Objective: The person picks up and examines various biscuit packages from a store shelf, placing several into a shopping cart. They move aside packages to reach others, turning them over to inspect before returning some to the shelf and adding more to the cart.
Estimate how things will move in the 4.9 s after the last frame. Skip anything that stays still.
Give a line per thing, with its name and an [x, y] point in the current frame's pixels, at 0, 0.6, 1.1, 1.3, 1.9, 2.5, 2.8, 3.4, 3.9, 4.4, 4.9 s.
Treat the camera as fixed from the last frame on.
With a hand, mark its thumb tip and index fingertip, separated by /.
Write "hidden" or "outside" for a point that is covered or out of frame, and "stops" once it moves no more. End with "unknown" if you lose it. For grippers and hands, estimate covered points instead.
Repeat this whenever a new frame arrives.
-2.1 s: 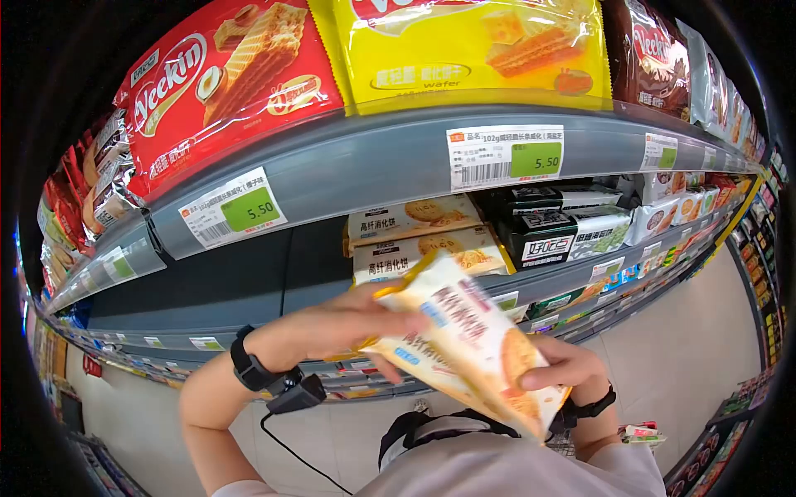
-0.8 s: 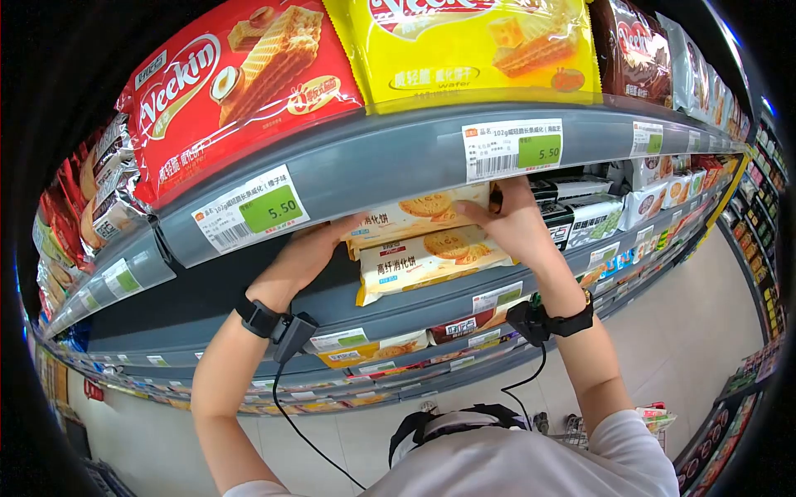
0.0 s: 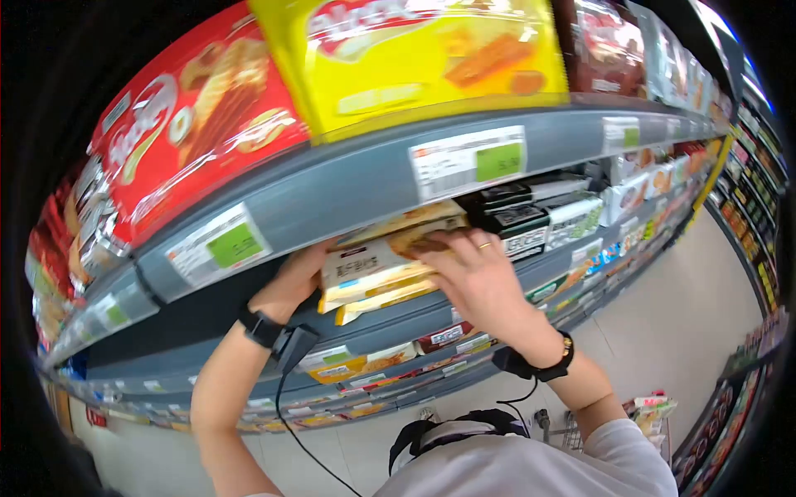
white and yellow digestive biscuit pack: [389, 257] [400, 256] [417, 257] [423, 258] [432, 259] [443, 254] [437, 255] [441, 255] [438, 258] [431, 274] [431, 277]
white and yellow digestive biscuit pack: [388, 226] [419, 212] stops
left hand: [344, 232]/[349, 226] [356, 232]/[356, 219] [365, 231]/[356, 210] [370, 230]/[359, 208] [363, 233]/[361, 223] [397, 265]/[361, 223] [390, 270]/[363, 230] [349, 232]/[376, 230] [370, 275]/[355, 273] [390, 305]/[365, 283] [384, 308]/[356, 277]
right hand: [445, 278]/[430, 254] [507, 200]/[511, 176] [516, 205]/[515, 199] [518, 201]/[517, 196] [516, 237]/[517, 211] [506, 270]/[511, 242] [504, 268]/[503, 248] [535, 276]/[537, 255] [529, 278]/[529, 259] [511, 295]/[512, 275] [504, 289]/[512, 257]

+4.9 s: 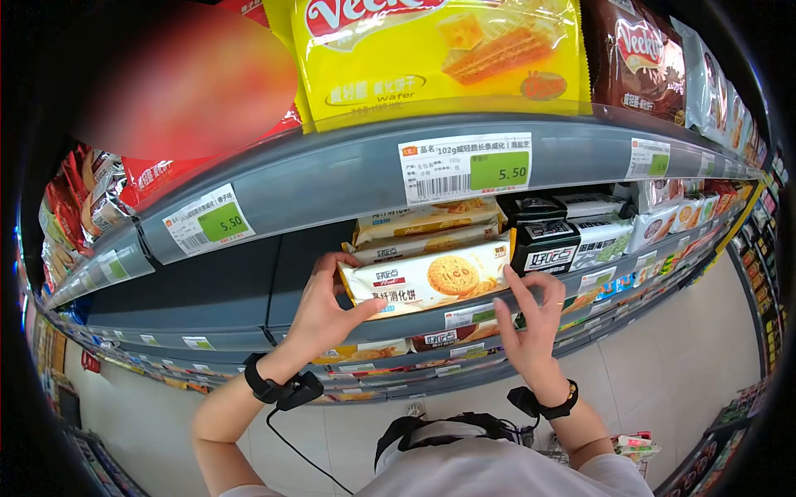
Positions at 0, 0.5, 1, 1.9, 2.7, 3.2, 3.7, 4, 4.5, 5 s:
left hand: [376, 301]/[354, 266] [387, 299]/[358, 258] [330, 265]/[336, 251] [284, 248]/[295, 222] outside outside outside outside outside outside/[456, 486]
right hand: [503, 304]/[515, 272] [506, 305]/[515, 279] [522, 314]/[529, 295] [621, 372]/[633, 359] outside outside outside unknown

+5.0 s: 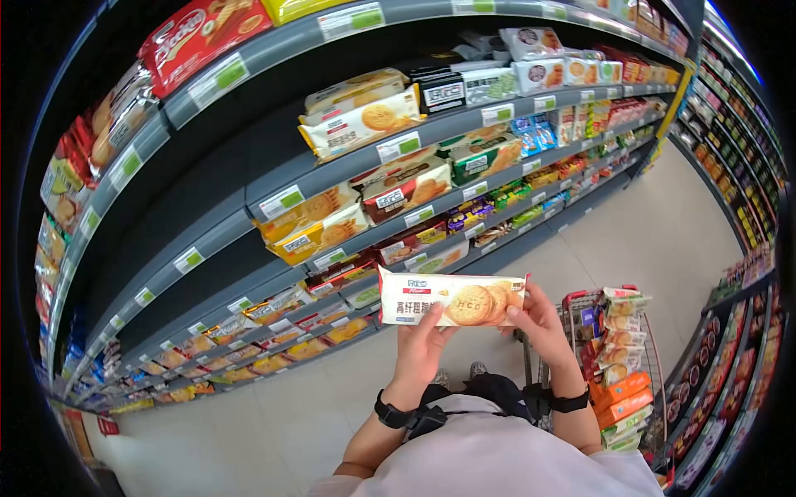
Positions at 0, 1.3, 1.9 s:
white and red coarse-grain biscuit pack: [453, 299] [405, 303] [418, 292]
left hand: [431, 304]/[432, 289] [364, 343]/[334, 314] [375, 348]/[339, 296]
right hand: [512, 309]/[509, 282] [480, 272]/[468, 237] [501, 259]/[487, 226]

